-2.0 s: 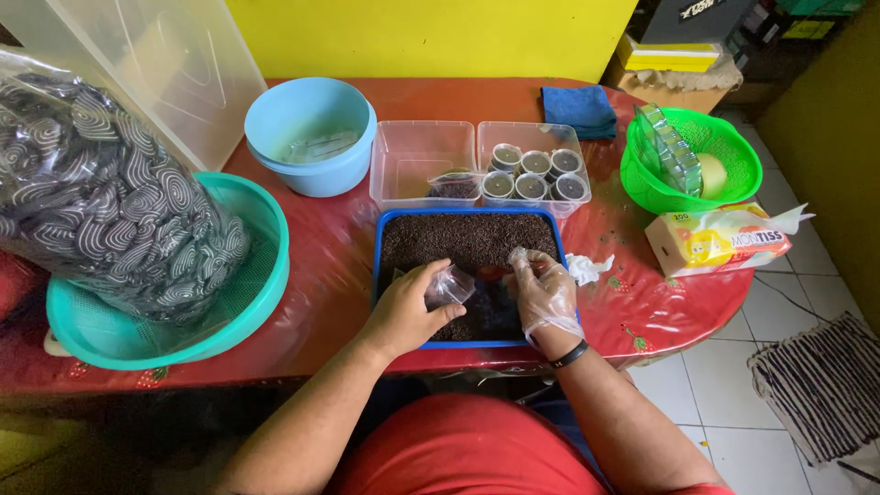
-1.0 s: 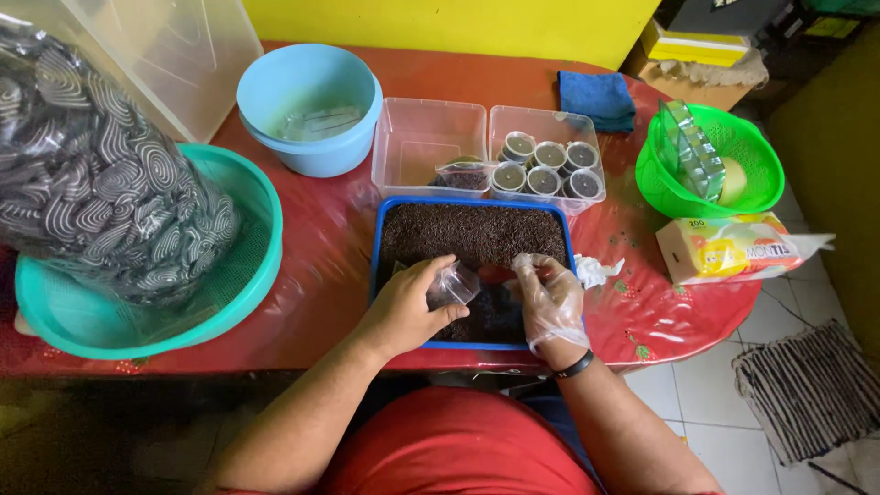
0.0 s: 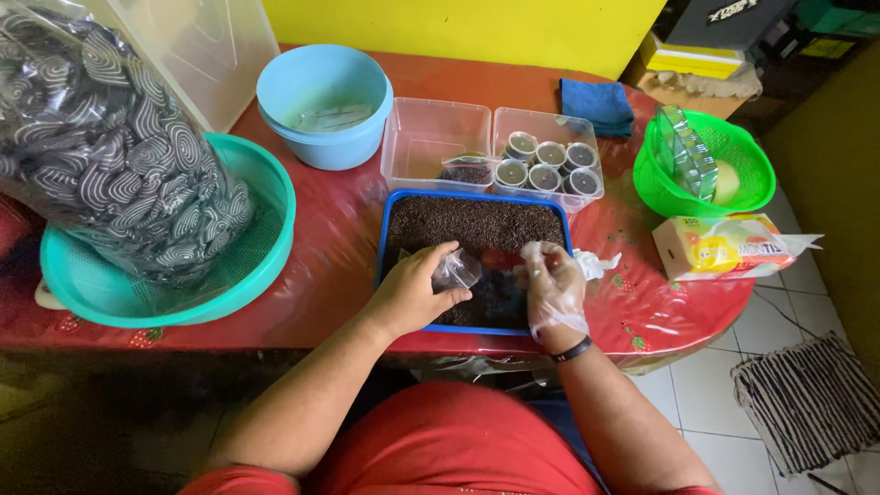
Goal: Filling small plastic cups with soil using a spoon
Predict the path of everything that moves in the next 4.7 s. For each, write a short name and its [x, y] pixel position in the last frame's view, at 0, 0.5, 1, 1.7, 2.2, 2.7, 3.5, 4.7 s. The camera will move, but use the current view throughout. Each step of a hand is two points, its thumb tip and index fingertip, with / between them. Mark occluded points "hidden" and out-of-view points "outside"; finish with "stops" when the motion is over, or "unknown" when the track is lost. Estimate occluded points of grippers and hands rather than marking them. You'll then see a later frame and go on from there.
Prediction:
right hand: [531, 250]/[527, 248] [520, 250]/[513, 251] [536, 244]/[529, 247] [524, 230]/[518, 238] [538, 237]/[525, 236] [522, 229]/[518, 234] [528, 245]/[518, 251] [539, 229]/[525, 240]

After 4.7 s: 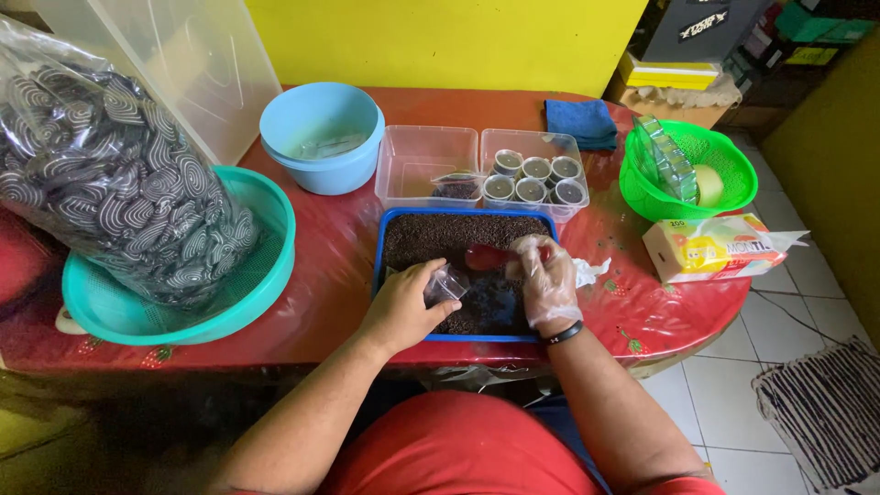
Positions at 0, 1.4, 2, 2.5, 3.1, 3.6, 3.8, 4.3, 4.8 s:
red plastic spoon: [499, 256] [497, 272] [494, 264] [498, 271] [491, 269] [498, 274] [493, 267] [495, 259] [497, 268]
right hand: [528, 238]/[517, 250] [512, 245]/[508, 252] [525, 248]/[515, 253] [513, 242]/[508, 248] [523, 255]/[512, 256] [512, 248]/[507, 255] [506, 251]/[499, 253] [533, 241]/[518, 249] [513, 244]/[510, 248]

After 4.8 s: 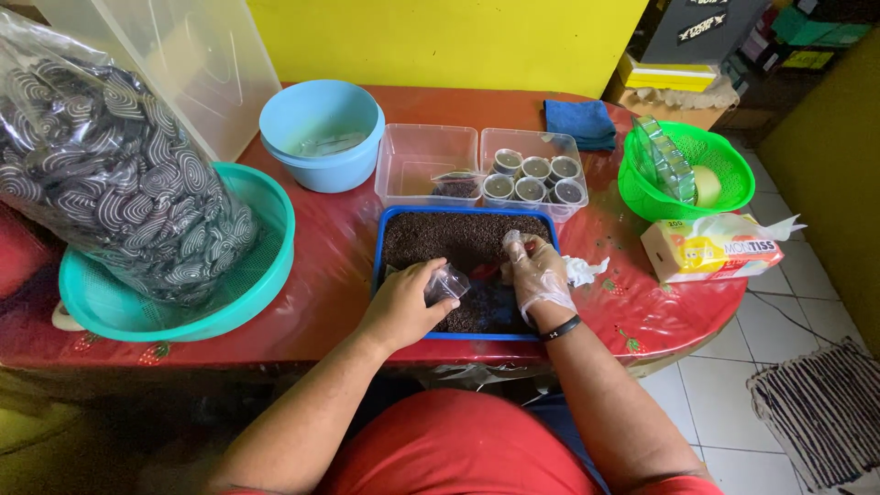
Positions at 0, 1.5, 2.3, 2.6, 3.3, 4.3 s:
right hand: [512, 244]/[509, 247] [498, 251]/[495, 251] [508, 248]/[506, 252] [493, 254]/[491, 254] [514, 246]/[510, 248] [515, 252]/[504, 254]

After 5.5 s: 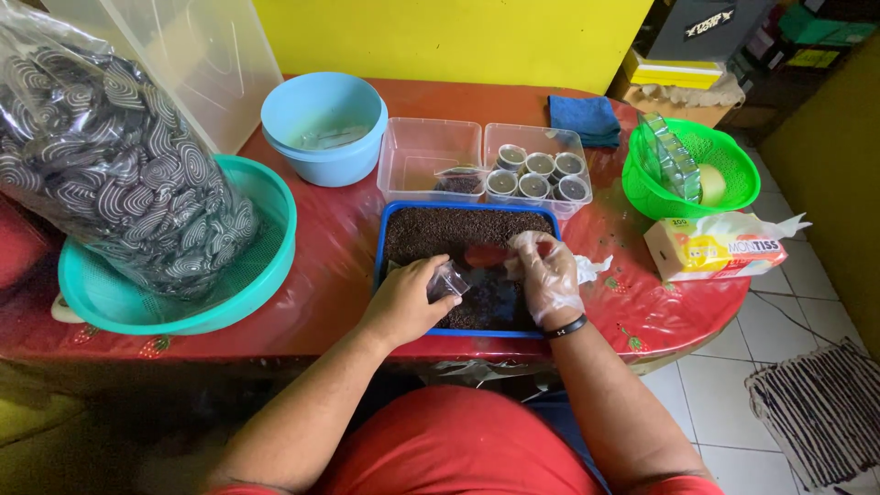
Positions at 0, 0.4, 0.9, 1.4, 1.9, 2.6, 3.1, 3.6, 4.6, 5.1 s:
red plastic spoon: [499, 254] [495, 262] [494, 260] [498, 271] [499, 255] [499, 270] [501, 256] [494, 275] [499, 266] [494, 258]
right hand: [521, 237]/[513, 247] [512, 244]/[511, 244] [522, 246]/[511, 251] [512, 244]/[511, 246] [513, 242]/[507, 244] [515, 246]/[512, 249] [519, 244]/[513, 245] [510, 245]/[506, 254] [518, 237]/[514, 245] [503, 246]/[500, 246]

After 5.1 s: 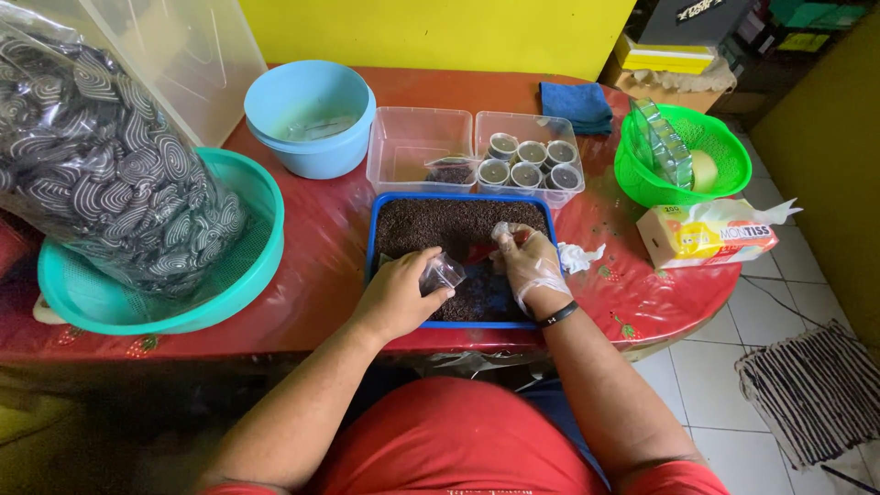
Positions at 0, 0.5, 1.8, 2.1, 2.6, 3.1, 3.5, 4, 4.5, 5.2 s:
red plastic spoon: [487, 249] [483, 252] [488, 251] [489, 265] [491, 243] [489, 263] [484, 250] [485, 249] [485, 268] [487, 246]
right hand: [496, 236]/[492, 237] [509, 241]/[501, 242] [516, 231]/[504, 237] [502, 234]/[500, 242] [511, 230]/[501, 235] [504, 233]/[502, 240] [494, 234]/[492, 240] [511, 233]/[502, 240] [498, 235]/[495, 245] [511, 228]/[507, 235]

